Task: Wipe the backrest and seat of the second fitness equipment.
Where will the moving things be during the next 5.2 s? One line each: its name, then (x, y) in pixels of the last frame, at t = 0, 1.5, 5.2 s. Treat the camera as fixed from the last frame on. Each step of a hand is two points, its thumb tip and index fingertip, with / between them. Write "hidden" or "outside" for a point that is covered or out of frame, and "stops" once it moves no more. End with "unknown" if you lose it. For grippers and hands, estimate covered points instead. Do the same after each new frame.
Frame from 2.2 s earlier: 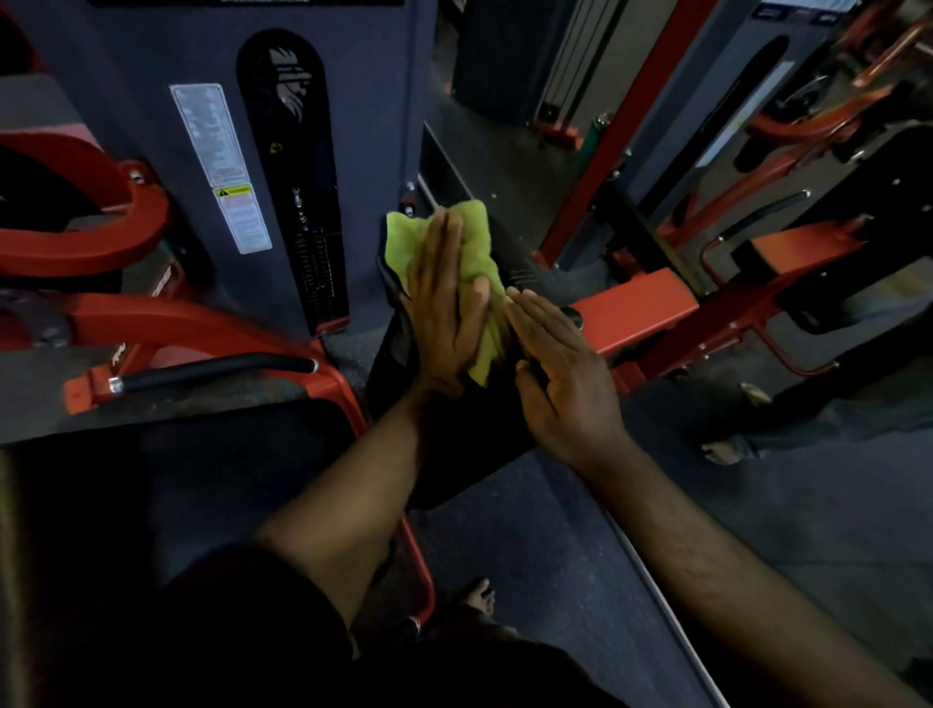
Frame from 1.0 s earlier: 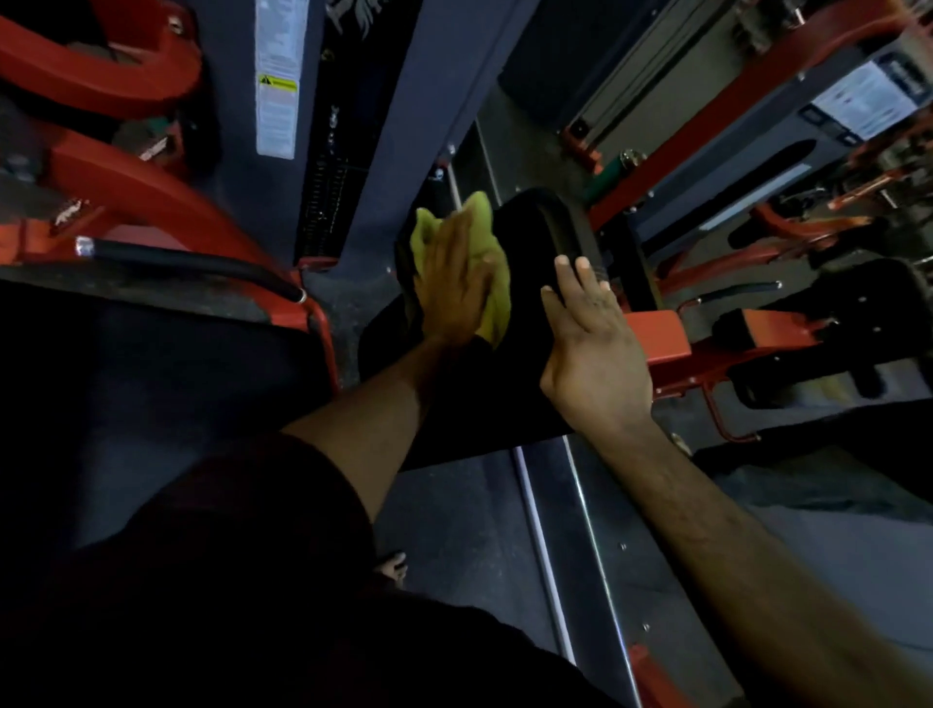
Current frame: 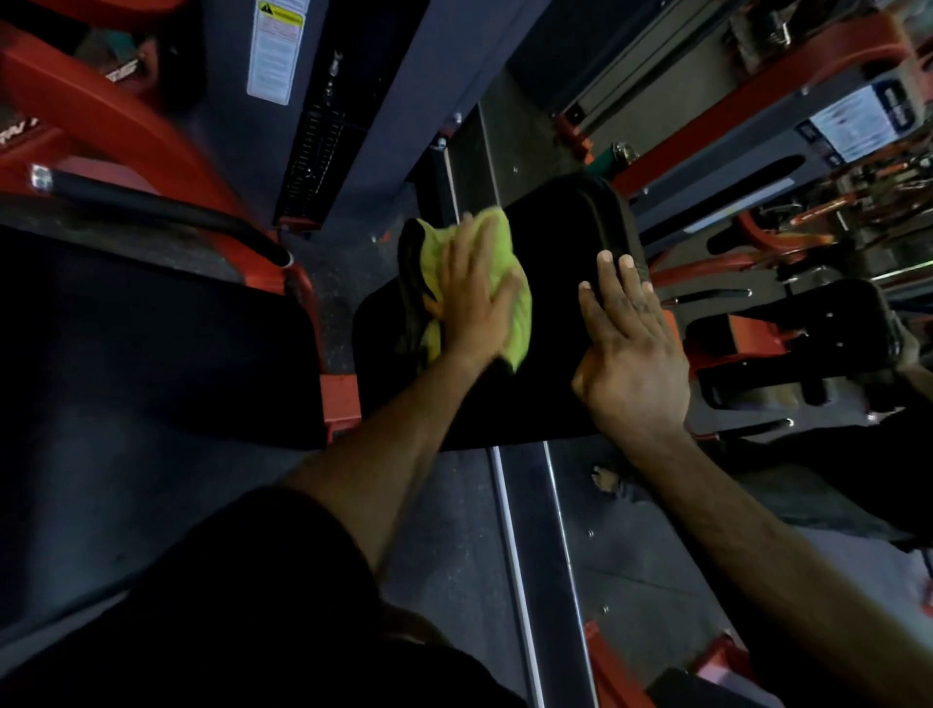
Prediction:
green and grey cleaning cloth: (469, 286) (422, 329) (479, 377)
left hand: (514, 271)/(489, 228) (450, 314)/(417, 290) (484, 388)/(484, 398)
right hand: (604, 330)/(599, 278) (510, 358)/(519, 304) (468, 430)/(474, 401)

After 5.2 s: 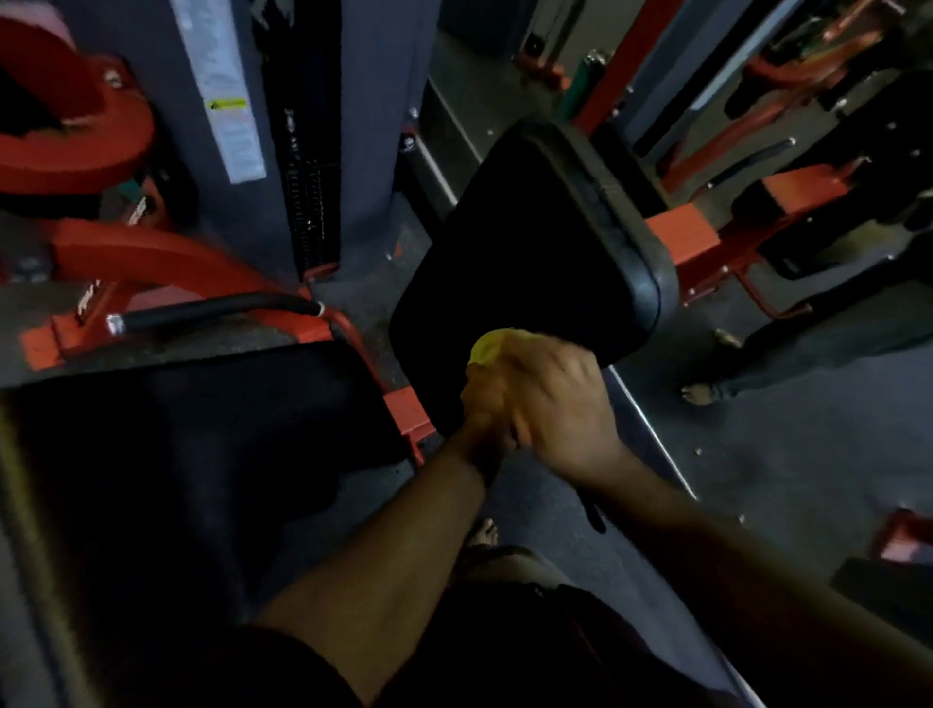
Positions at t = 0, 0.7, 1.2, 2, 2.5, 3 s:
green and grey cleaning cloth: (496, 347) (590, 382) (626, 363) (630, 276) (596, 230) (576, 215)
left hand: (508, 355)/(516, 363) (562, 392)/(543, 429) (563, 357)/(564, 376) (547, 339)/(543, 321) (570, 333)/(525, 286) (574, 306)/(508, 237)
right hand: (496, 397)/(491, 370) (595, 398)/(574, 389) (624, 340)/(669, 302) (613, 275)/(644, 220) (582, 224)/(604, 174) (559, 201)/(554, 168)

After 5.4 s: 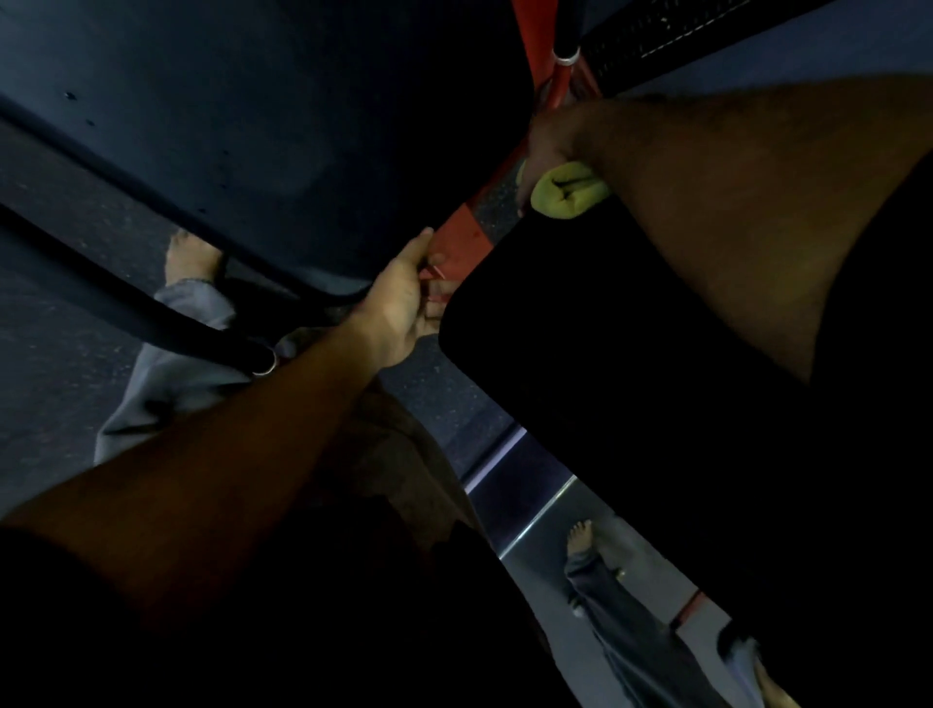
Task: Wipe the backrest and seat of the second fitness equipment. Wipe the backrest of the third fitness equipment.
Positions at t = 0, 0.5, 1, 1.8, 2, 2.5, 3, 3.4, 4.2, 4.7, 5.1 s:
green and grey cleaning cloth: hidden hidden (464, 297) (427, 368) (472, 409) outside outside hidden hidden hidden hidden
left hand: (432, 234)/(455, 262) (366, 200)/(379, 218) (493, 162)/(500, 163) (548, 309)/(538, 296) (567, 339)/(569, 321) outside outside unknown

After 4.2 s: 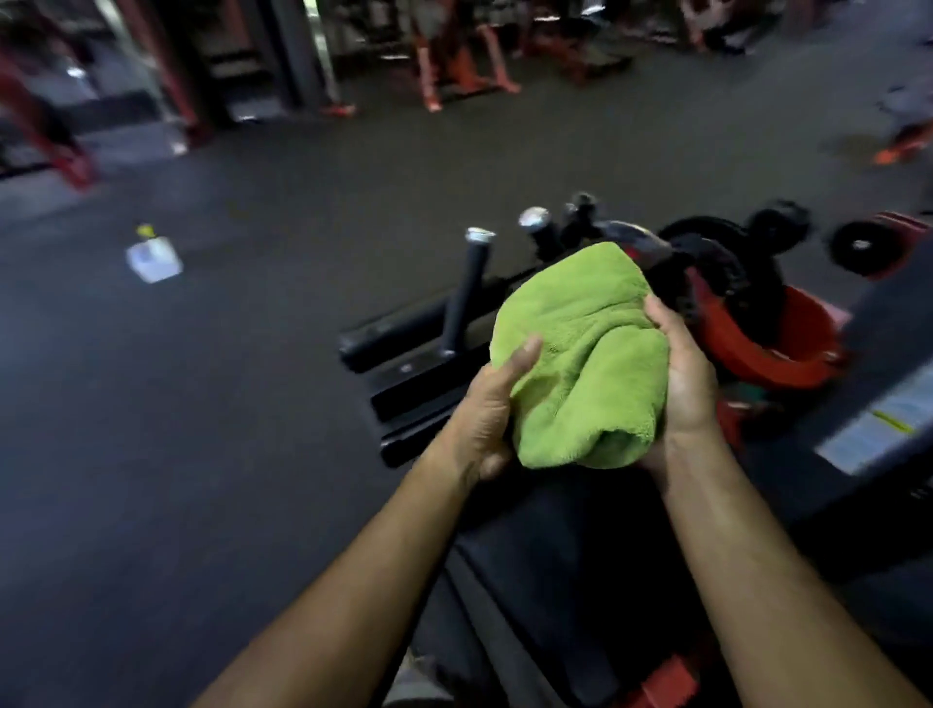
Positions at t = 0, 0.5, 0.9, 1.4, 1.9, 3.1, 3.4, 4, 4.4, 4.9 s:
green and grey cleaning cloth: (583, 358) (226, 292) (108, 269) (68, 168) outside outside outside outside outside outside
left hand: (562, 337)/(573, 337) (185, 277)/(201, 279) (82, 244)/(100, 255) (31, 160)/(52, 172) outside outside outside outside outside outside
right hand: (641, 300)/(590, 301) (240, 217)/(231, 227) (92, 239)/(114, 227) (66, 147)/(80, 154) outside outside outside outside outside outside

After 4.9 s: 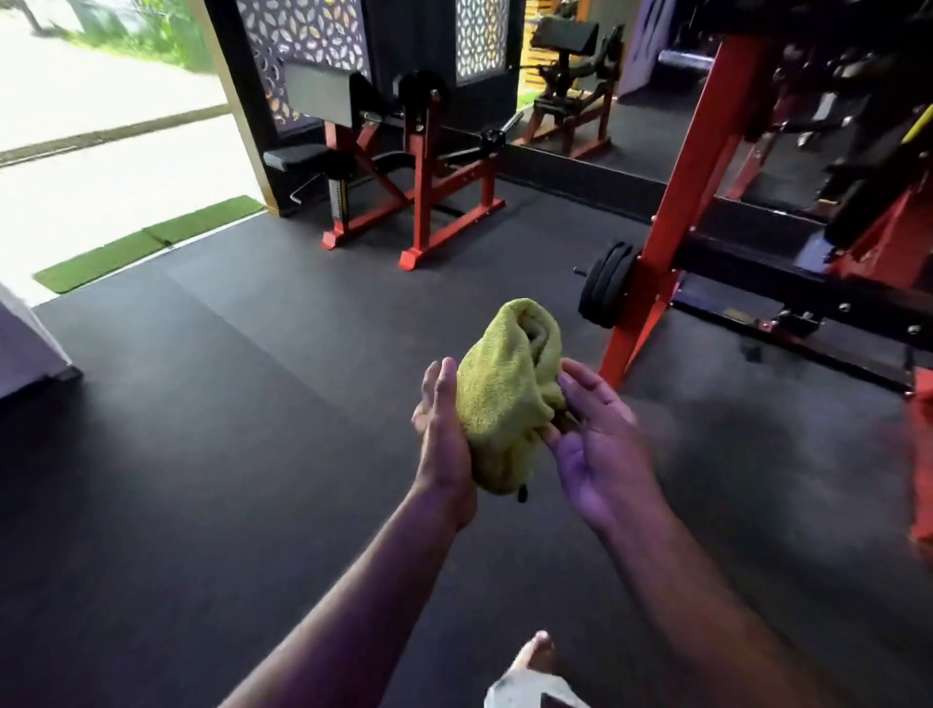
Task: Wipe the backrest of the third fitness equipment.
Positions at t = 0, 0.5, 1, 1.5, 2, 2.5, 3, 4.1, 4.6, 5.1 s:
green and grey cleaning cloth: (509, 391) (491, 191) (498, 122) (547, 115) (576, 82) (638, 67) (704, 72) (859, 84) outside outside
left hand: (453, 353)/(486, 362) (462, 171)/(501, 183) (495, 106)/(511, 121) (540, 115)/(551, 83) (571, 86)/(579, 69) (633, 68)/(638, 66) (699, 73)/(710, 78) (850, 91)/(871, 82) outside outside
right hand: (547, 377)/(544, 357) (508, 201)/(509, 167) (487, 131)/(503, 123) (548, 110)/(547, 116) (578, 86)/(580, 78) (640, 62)/(654, 71) (701, 63)/(709, 76) (858, 71)/(859, 88) (927, 86)/(929, 88) outside

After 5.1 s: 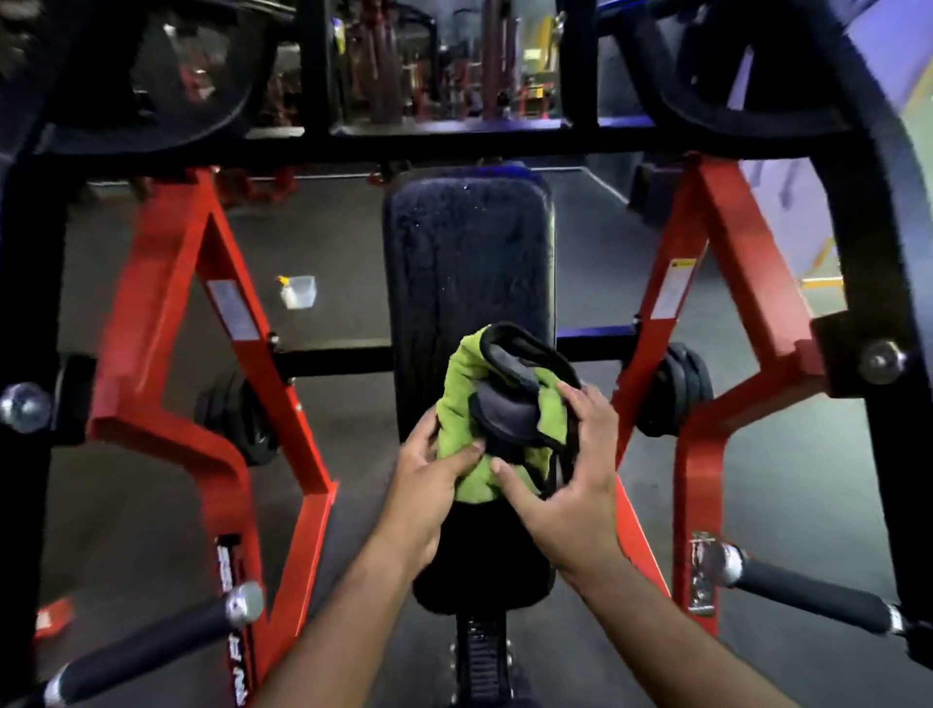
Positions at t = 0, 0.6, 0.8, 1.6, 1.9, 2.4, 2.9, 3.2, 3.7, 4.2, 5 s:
green and grey cleaning cloth: (504, 412) (514, 234) (509, 235) (422, 187) (459, 283) (425, 203) (508, 181) (421, 223) (457, 211) (513, 337) (497, 363)
left hand: (483, 450)/(476, 409) (427, 279)/(383, 272) (425, 302)/(384, 299) (423, 306)/(384, 301) (428, 312)/(385, 304) (416, 315)/(386, 308) (414, 319)/(384, 306) (411, 316)/(382, 304) (413, 315)/(386, 305) (460, 392)/(390, 352) (460, 434)/(391, 378)
right hand: (498, 459)/(557, 387) (454, 260)/(500, 200) (460, 233)/(484, 188) (387, 178)/(386, 160) (456, 293)/(451, 272) (397, 233)/(385, 206) (490, 133)/(498, 130) (390, 243)/(382, 224) (419, 210)/(421, 191) (502, 343)/(501, 317) (487, 373)/(484, 354)

